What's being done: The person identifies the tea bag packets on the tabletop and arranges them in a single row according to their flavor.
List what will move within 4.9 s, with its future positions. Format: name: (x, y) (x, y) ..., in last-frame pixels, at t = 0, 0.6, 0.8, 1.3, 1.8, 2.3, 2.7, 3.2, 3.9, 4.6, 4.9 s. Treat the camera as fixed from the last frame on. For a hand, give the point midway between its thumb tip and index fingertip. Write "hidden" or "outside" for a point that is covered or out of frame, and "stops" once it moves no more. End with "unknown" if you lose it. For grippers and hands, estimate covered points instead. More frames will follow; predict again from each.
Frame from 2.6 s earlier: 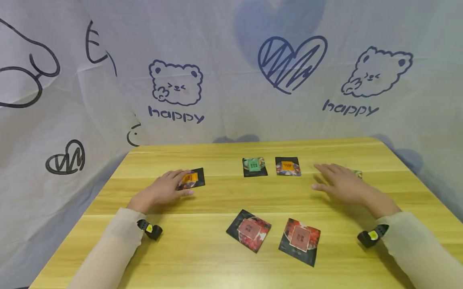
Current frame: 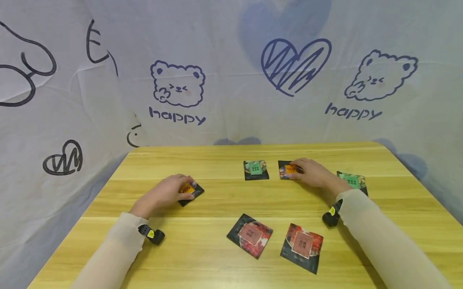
orange-label tea bag packet: (291, 169) (291, 170) (293, 171) (293, 172) (291, 174) (291, 174) (293, 177) (291, 184) (290, 186) (289, 190) (290, 192)
right hand: (285, 167) (284, 167) (287, 168) (292, 170) (293, 176) (281, 171) (280, 174) (281, 178) (278, 185) (277, 188) (276, 189)

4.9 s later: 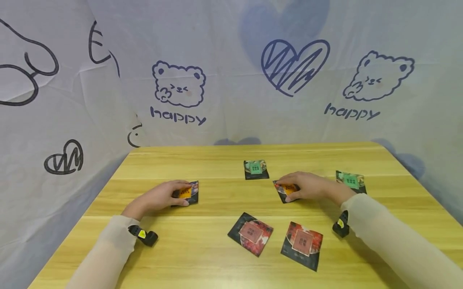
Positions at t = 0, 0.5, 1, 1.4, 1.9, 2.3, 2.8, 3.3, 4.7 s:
orange-label tea bag packet: (289, 190) (288, 191) (283, 194) (274, 196) (262, 197) (255, 197) (245, 196) (235, 197) (222, 198)
right hand: (276, 188) (276, 189) (270, 192) (262, 194) (250, 194) (243, 194) (233, 193) (223, 194) (214, 194)

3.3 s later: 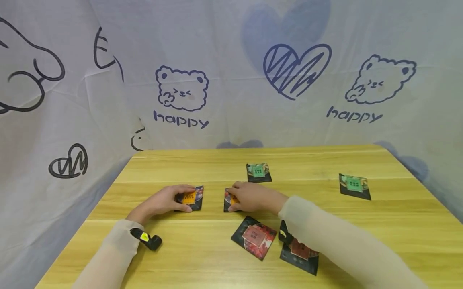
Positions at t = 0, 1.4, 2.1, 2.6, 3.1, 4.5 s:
orange-label tea bag packet: (237, 200) (225, 201) (218, 199) stops
right hand: (226, 196) (217, 197) (210, 195) (209, 195) (208, 195) (238, 203)

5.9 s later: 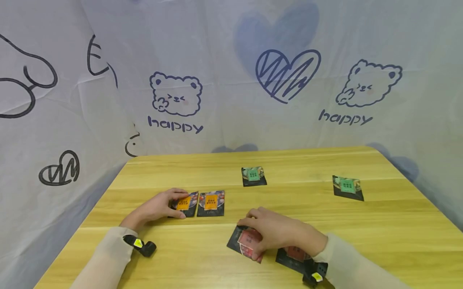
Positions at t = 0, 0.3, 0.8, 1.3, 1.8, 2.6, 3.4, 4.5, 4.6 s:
red-label tea bag packet: (249, 240) (248, 234) (247, 228) (246, 221) (247, 221) (247, 213) (244, 206) (240, 202) (240, 202)
right hand: (241, 233) (245, 227) (245, 222) (246, 220) (240, 218) (237, 211) (233, 203) (227, 201) (227, 200)

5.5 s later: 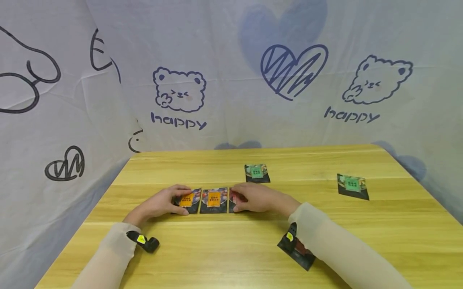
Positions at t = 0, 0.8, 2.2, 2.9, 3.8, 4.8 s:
red-label tea bag packet: (299, 246) (299, 246) (299, 246) (302, 245) (300, 239) (298, 235)
right hand: (231, 198) (247, 197) (287, 224) (287, 235) (287, 231) (284, 230)

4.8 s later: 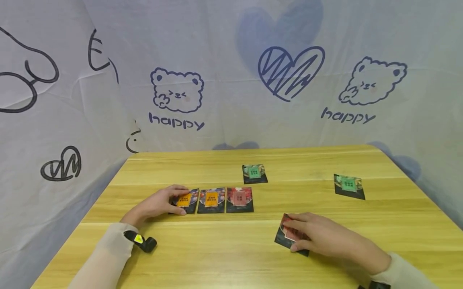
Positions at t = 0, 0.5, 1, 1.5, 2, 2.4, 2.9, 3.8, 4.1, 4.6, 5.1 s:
red-label tea bag packet: (294, 234) (294, 229) (291, 223) (288, 218) (283, 211) (279, 207) (274, 204) (268, 200) stops
right hand: (281, 229) (280, 225) (275, 219) (273, 215) (267, 209) (264, 204) (260, 201) (254, 197) (254, 196) (254, 195) (255, 192)

